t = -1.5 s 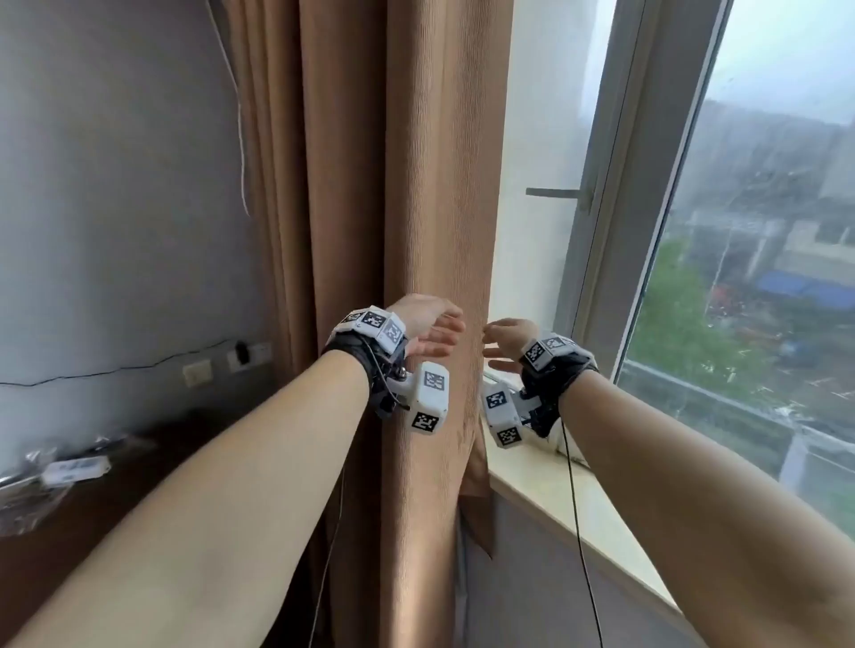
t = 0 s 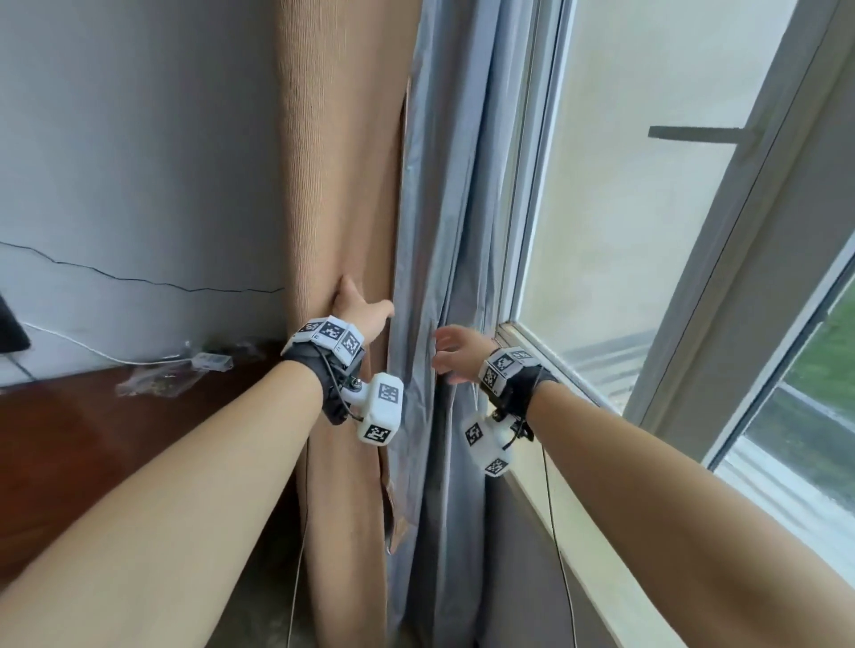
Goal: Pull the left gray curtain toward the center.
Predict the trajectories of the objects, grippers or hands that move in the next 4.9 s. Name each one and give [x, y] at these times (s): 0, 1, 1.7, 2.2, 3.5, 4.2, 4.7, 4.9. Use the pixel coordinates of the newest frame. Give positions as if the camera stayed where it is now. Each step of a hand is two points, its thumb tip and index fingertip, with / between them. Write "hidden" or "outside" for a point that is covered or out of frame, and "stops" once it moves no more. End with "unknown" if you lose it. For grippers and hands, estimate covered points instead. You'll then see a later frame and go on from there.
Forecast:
brown textured curtain: [345, 281] [380, 253] [358, 313] stops
gray curtain: [448, 314] [465, 290] [459, 316] [445, 327] [457, 341] [434, 347] [444, 345] [444, 348]
left hand: [395, 308]/[348, 276] [449, 315]/[433, 286] [431, 321]/[426, 329] [406, 330]/[411, 327] [464, 372]/[441, 339] [405, 367]/[406, 343] [440, 368]/[433, 349] [416, 365]/[422, 360]
right hand: [434, 362]/[432, 336] [449, 306]/[465, 300] [467, 334]/[481, 319] [461, 343]/[463, 336] [457, 358]/[435, 358] [466, 367]/[470, 363] [444, 369]/[423, 355] [472, 370]/[460, 358]

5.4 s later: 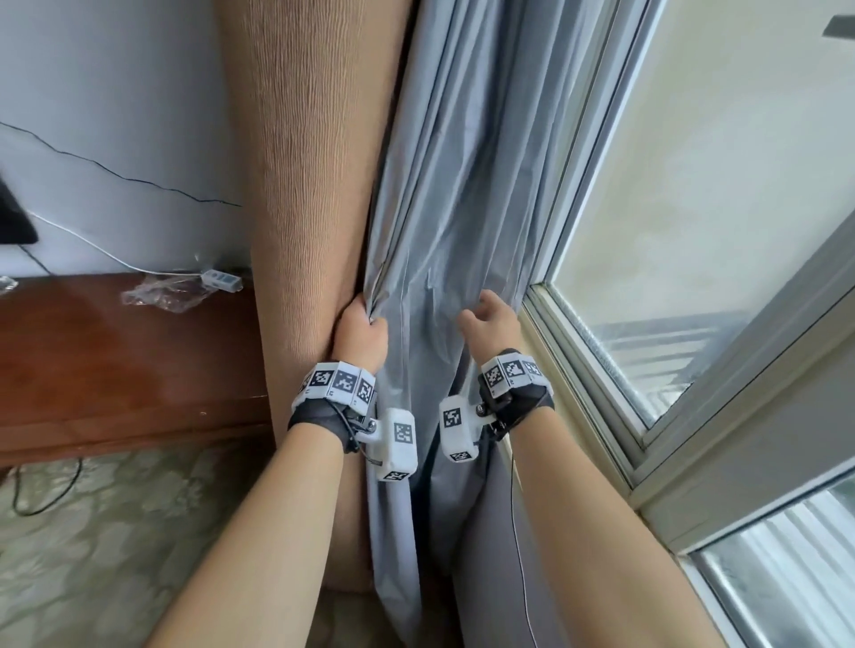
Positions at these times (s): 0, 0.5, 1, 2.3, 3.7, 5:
gray curtain: [434, 307] [459, 305] [458, 303] [453, 312] [435, 308] [439, 304]
left hand: [375, 321]/[384, 293] [457, 345]/[446, 294] [433, 318]/[426, 292] [457, 343]/[447, 291] [428, 316]/[418, 291] [453, 322]/[429, 284]
right hand: [462, 318]/[460, 314] [452, 329]/[442, 331] [482, 309]/[486, 300] [474, 321]/[467, 302] [465, 323]/[444, 316] [455, 305]/[433, 303]

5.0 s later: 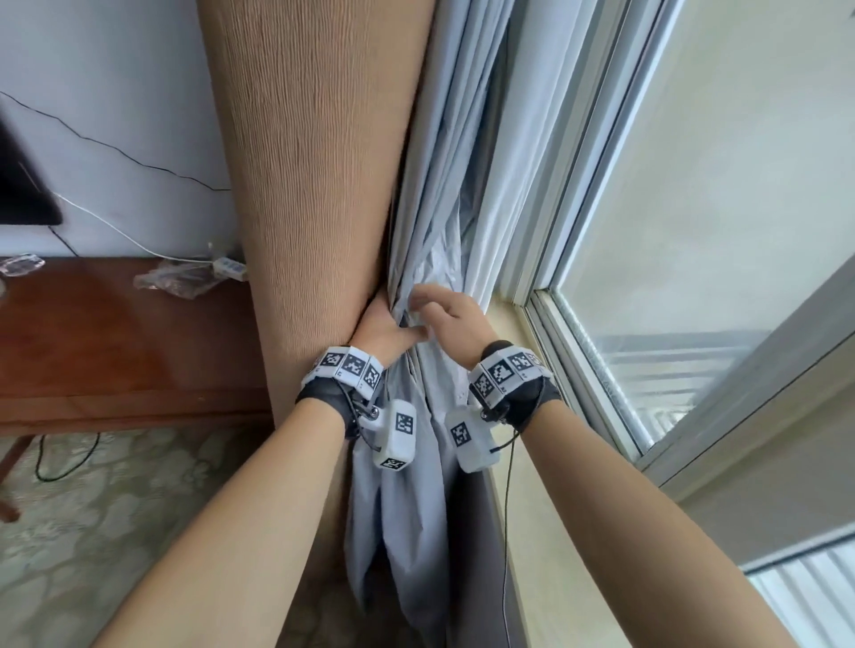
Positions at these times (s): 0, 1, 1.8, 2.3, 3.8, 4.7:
gray curtain: [414, 307] [418, 308] [391, 302] [401, 306] [396, 303] [383, 297]
left hand: [429, 327]/[409, 285] [418, 322]/[406, 289] [382, 322]/[388, 314] [398, 296]/[391, 279] [418, 323]/[418, 287] [366, 319]/[377, 306]
right hand: [429, 310]/[407, 306] [439, 312]/[444, 306] [413, 305]/[415, 298] [413, 304]/[422, 297] [405, 296]/[399, 301] [427, 274]/[426, 266]

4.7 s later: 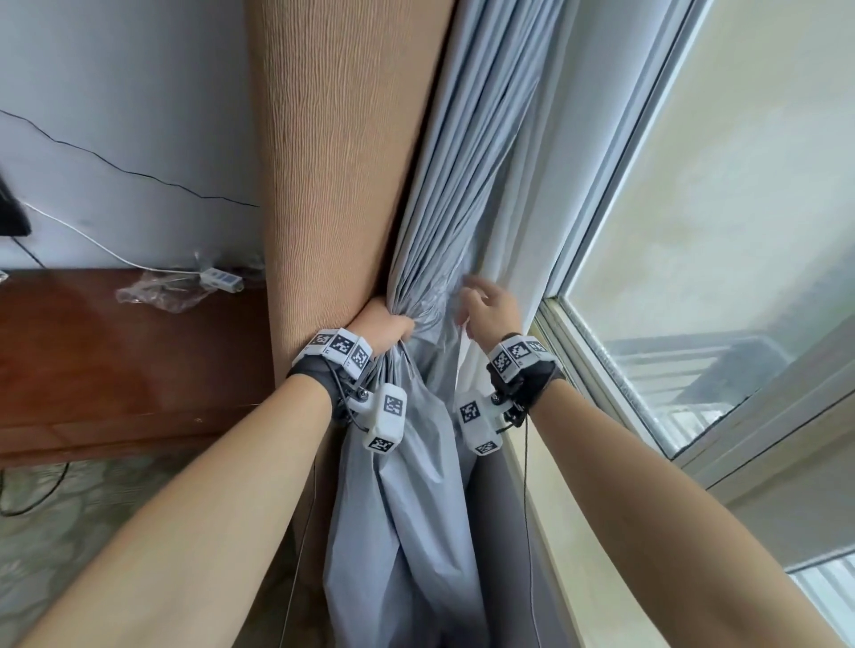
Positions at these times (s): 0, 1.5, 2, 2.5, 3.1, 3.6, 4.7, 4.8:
gray curtain: [421, 314] [425, 321] [428, 318] [419, 311] [451, 314] [421, 314] [415, 322] [413, 322]
white sheer curtain: [537, 207] [537, 207] [537, 207] [526, 228] [536, 222] [503, 233] [502, 244] [501, 244]
left hand: [408, 337]/[414, 323] [436, 334]/[435, 307] [434, 331]/[445, 319] [434, 318]/[434, 308] [481, 338]/[472, 301] [437, 322]/[440, 311] [434, 332]/[434, 326] [433, 332]/[432, 322]
right hand: [465, 291]/[461, 281] [434, 339]/[436, 338] [492, 328]/[475, 318] [512, 297]/[538, 298] [467, 309]/[458, 318] [474, 308]/[478, 292] [478, 316]/[482, 295] [481, 315]/[480, 310]

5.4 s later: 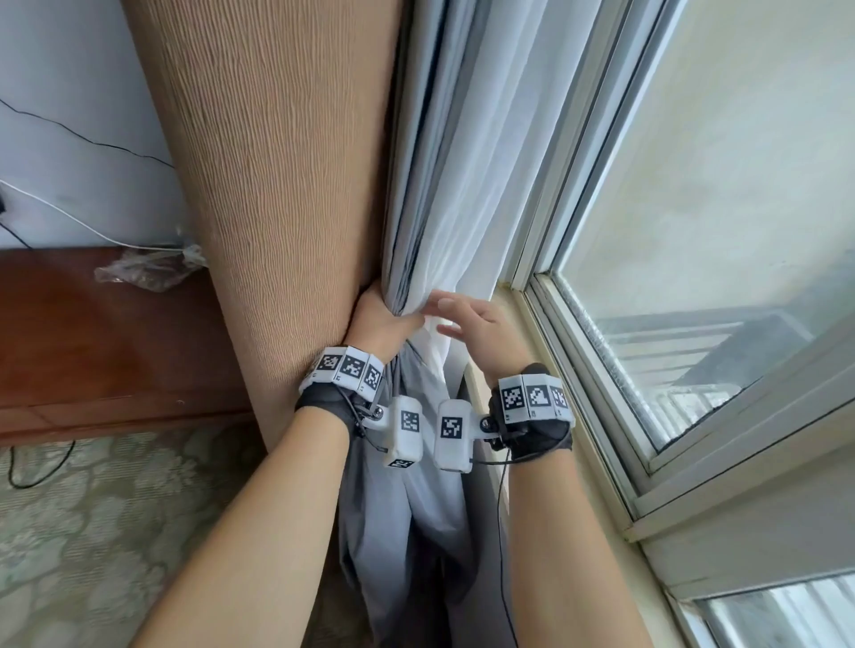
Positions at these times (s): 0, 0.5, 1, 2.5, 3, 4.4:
gray curtain: [395, 310] [372, 302] [393, 314] [388, 308] [372, 305] [381, 307]
left hand: [432, 309]/[417, 284] [394, 318]/[393, 314] [429, 322]/[410, 285] [413, 317]/[407, 295] [400, 321]/[401, 299] [407, 328]/[412, 308]
right hand: [444, 306]/[421, 311] [427, 296]/[426, 266] [443, 318]/[458, 322] [474, 314]/[460, 301] [436, 307]/[434, 299] [444, 317]/[447, 277]

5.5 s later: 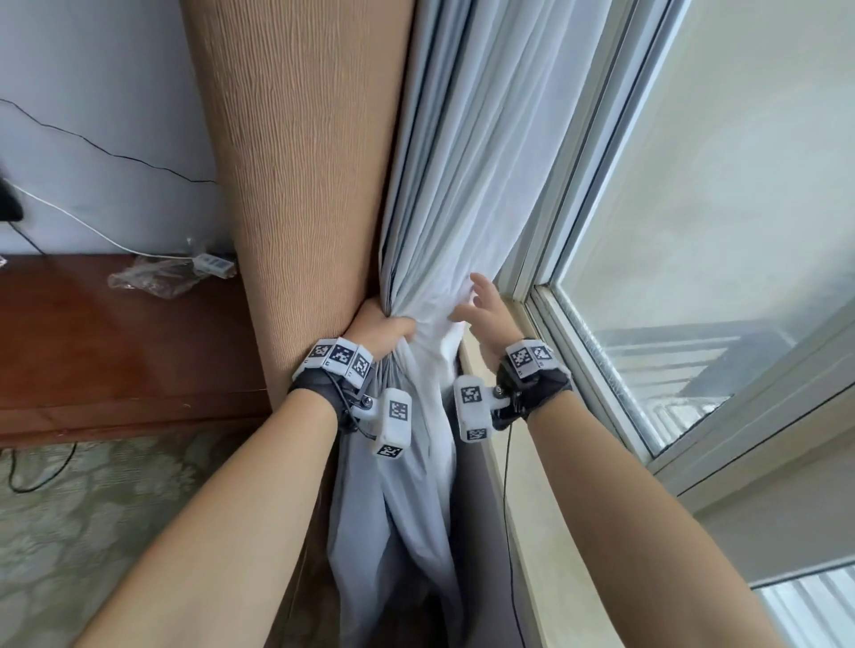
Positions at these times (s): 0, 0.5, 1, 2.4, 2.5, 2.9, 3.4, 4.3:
gray curtain: [389, 310] [389, 312] [397, 313] [395, 312] [391, 312] [390, 308] [403, 315] [413, 318]
left hand: [414, 335]/[418, 312] [412, 326]/[409, 298] [430, 329]/[421, 301] [415, 338]/[426, 315] [413, 338]/[424, 315] [410, 325]/[405, 298] [433, 327]/[424, 303] [442, 340]/[426, 292]
right hand: [451, 318]/[463, 280] [454, 320]/[446, 301] [461, 310]/[440, 307] [459, 324]/[465, 288] [445, 322]/[450, 289] [460, 317]/[468, 318] [456, 318]/[447, 308] [436, 328]/[440, 326]

